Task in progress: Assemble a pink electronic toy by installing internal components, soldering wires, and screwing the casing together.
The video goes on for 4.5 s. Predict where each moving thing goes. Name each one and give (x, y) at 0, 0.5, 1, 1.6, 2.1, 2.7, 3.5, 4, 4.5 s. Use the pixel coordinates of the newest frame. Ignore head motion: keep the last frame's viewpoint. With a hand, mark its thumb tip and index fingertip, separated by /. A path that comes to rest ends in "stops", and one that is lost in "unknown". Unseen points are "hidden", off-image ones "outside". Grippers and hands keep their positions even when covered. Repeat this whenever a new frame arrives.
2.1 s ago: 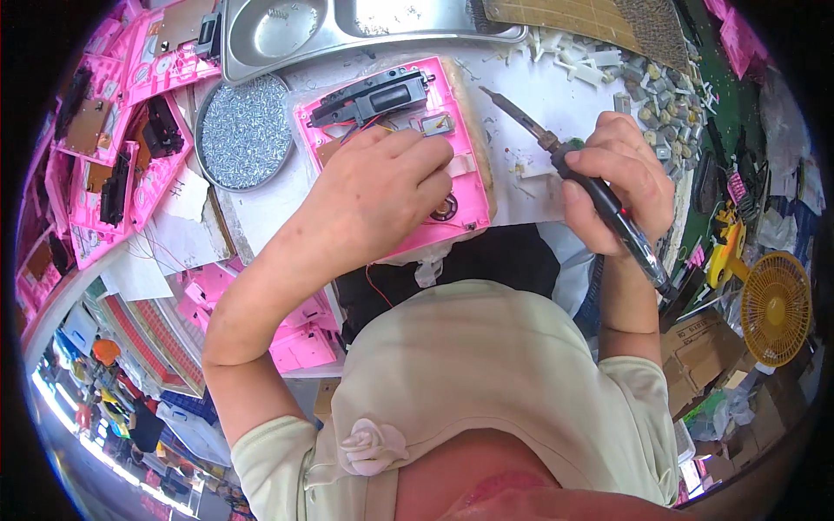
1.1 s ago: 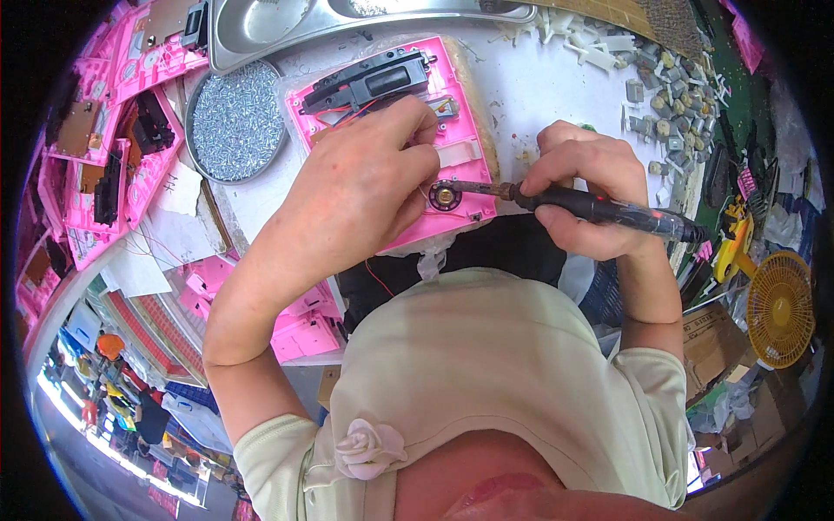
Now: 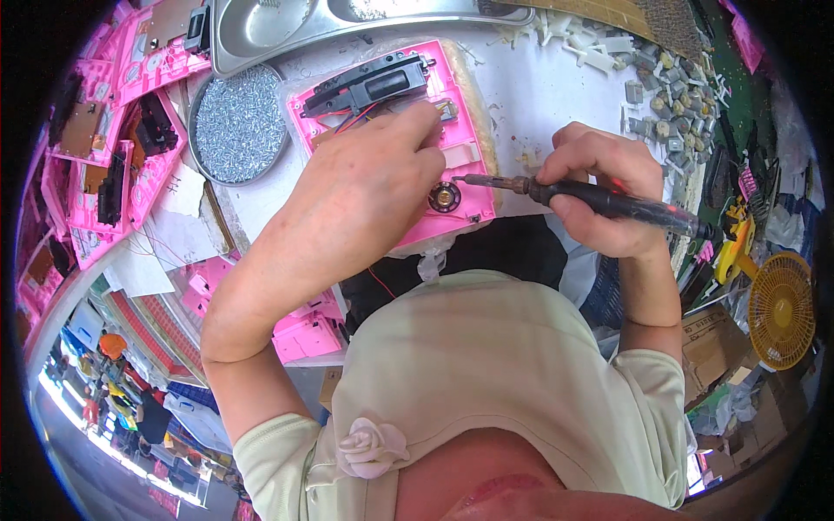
black soldering iron: (584, 198) (613, 196) (621, 201) (580, 211) (582, 217) (762, 317) (758, 202) stops
left hand: (418, 192)/(421, 175) (427, 176)/(440, 157) (426, 182)/(431, 168) (428, 191)/(426, 180) (423, 196)/(430, 178) (411, 186)/(418, 174) (409, 207)/(422, 177) (417, 183)/(419, 137) (426, 153)/(428, 121)
right hand: (554, 201)/(546, 173) (585, 202)/(582, 166) (591, 204)/(589, 170) (541, 215)/(537, 193) (550, 215)/(544, 191) (762, 314)/(763, 316) (648, 176)/(651, 155) (448, 111)/(471, 105) (459, 122)/(477, 114)

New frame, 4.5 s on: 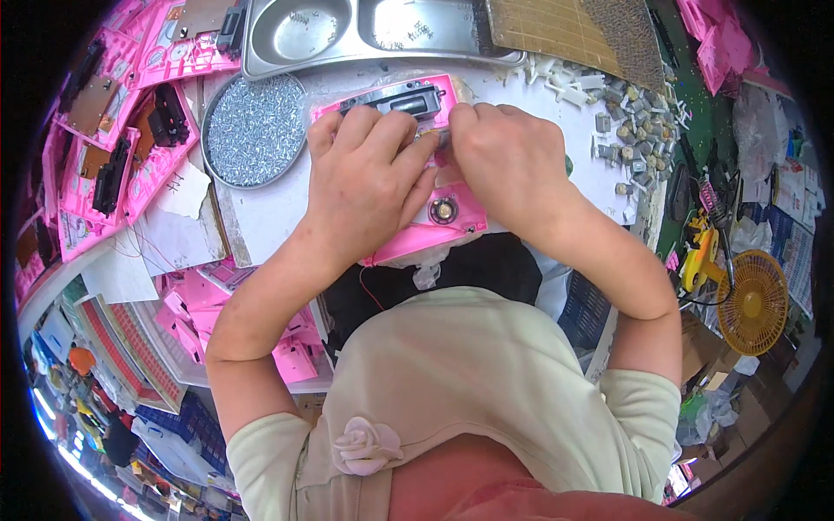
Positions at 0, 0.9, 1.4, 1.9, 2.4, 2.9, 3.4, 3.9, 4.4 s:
pink plastic back cover: hidden hidden (739, 56) hidden (542, 125) (248, 102) (258, 116) (277, 119) (316, 106)
left hand: (426, 173)/(431, 145) (438, 127)/(448, 109) (424, 133)/(429, 112) (399, 170)/(412, 153) (386, 181)/(347, 50) (180, 173)/(183, 140) (201, 187)/(203, 153) (218, 177)/(218, 141) (249, 177)/(258, 137)
right hand: (455, 147)/(471, 141) (668, 43)/(676, 43) (753, 76)/(759, 86) unknown

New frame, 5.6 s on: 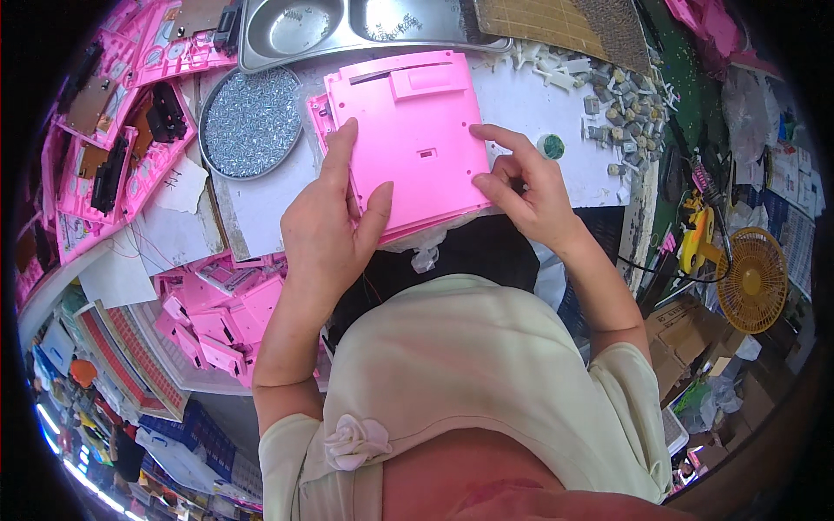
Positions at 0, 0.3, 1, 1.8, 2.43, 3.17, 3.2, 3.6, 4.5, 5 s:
pink plastic back cover: (410, 141) (401, 136) (407, 133) (346, 93) (418, 151) (396, 152) stops
left hand: (384, 188)/(344, 123) (381, 185)/(336, 121) (364, 179)/(328, 123) (274, 147)/(279, 109) (368, 197)/(336, 142) (360, 201)/(329, 157) (359, 202)/(331, 157) (364, 222)/(337, 166) (247, 138)/(241, 141) (239, 127)/(236, 130)
right hand: (475, 183)/(473, 130) (474, 172)/(466, 122) (474, 189)/(467, 124) (463, 165)/(459, 145) (475, 207)/(483, 137) (461, 205)/(440, 136) (462, 204)/(440, 135) (464, 202)/(441, 138) (273, 111)/(276, 98) (370, 32)/(386, 26)

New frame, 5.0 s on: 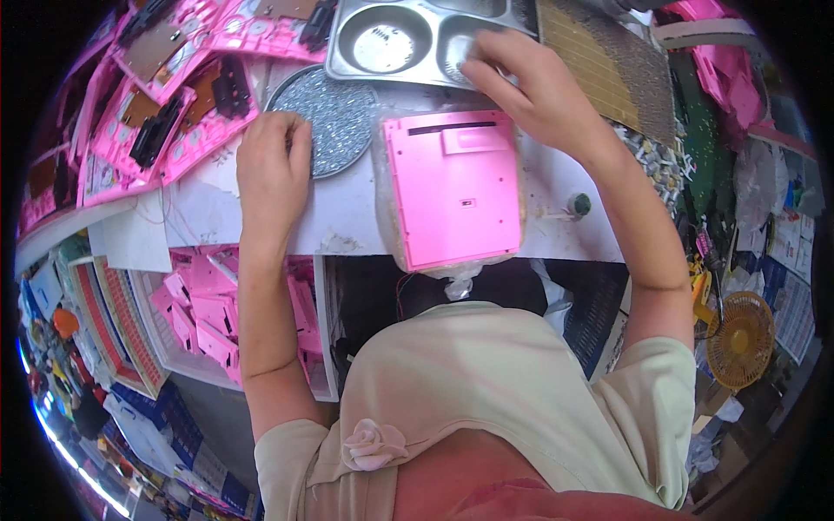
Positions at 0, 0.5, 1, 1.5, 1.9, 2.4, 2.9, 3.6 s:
left hand: (306, 125)/(300, 127) (344, 162)/(336, 168) (347, 180)/(343, 175) (395, 214)/(399, 214) (402, 213)/(409, 233) (369, 217)/(365, 219) (405, 151)/(389, 155) (303, 129)/(294, 138)
right hand: (457, 72)/(468, 69) (510, 95)/(513, 92) (499, 113)/(499, 103) (417, 218)/(398, 191) (427, 234)/(425, 222) (507, 178)/(508, 167) (504, 188)/(502, 168) (345, 114)/(350, 112)

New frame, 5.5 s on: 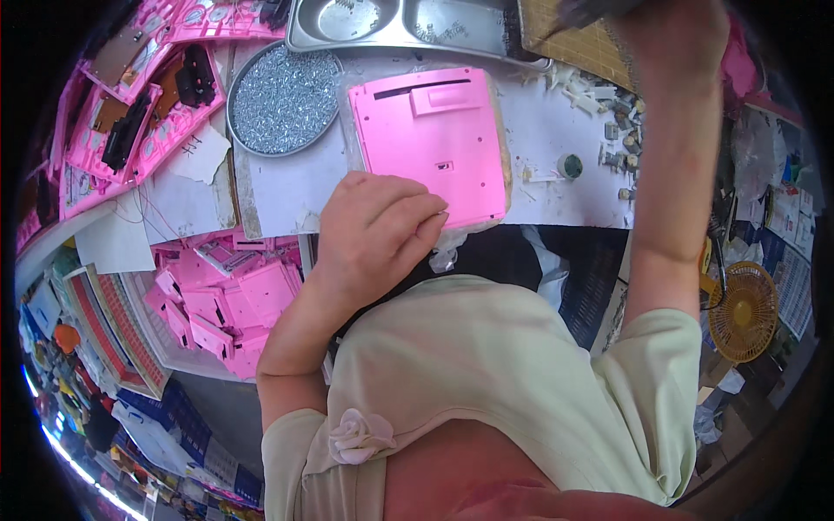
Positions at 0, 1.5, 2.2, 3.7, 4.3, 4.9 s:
gray electric screwdriver: (606, 8) (704, 196) (664, 276) (672, 224) (664, 69) (716, 133)
left hand: (431, 214)/(435, 207) (269, 87)/(262, 90) (246, 84)/(244, 78) (429, 188)/(416, 185) (430, 194)/(418, 192) (426, 179)/(423, 167)

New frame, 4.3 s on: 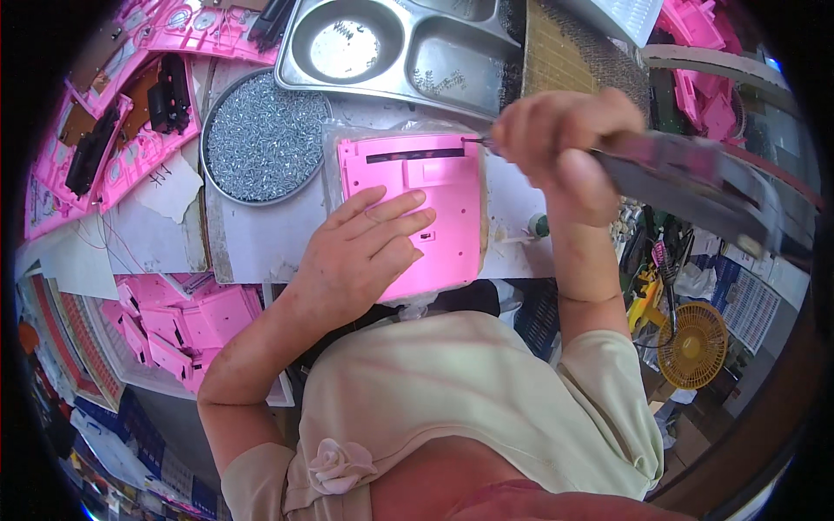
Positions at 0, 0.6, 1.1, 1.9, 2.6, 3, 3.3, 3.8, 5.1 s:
gray electric screwdriver: (665, 180) (691, 311) (621, 319) (508, 85) (503, 392) (509, 403) (491, 364) (474, 470) (664, 221)
left hand: (409, 254)/(399, 256) (409, 245)/(409, 237) (393, 248)/(381, 242) (317, 204)/(307, 203) (350, 227)/(337, 220) (325, 242)/(320, 238) (322, 258)/(299, 267) (357, 276)/(352, 272) (424, 246)/(446, 217)
right hand: (568, 167)/(572, 162) (623, 374)/(619, 314) (538, 384)/(516, 303) (334, 148)/(377, 120) (401, 405)/(388, 281) (396, 394)/(399, 324) (343, 345)/(365, 317) (407, 459)/(389, 403) (572, 197)/(570, 190)

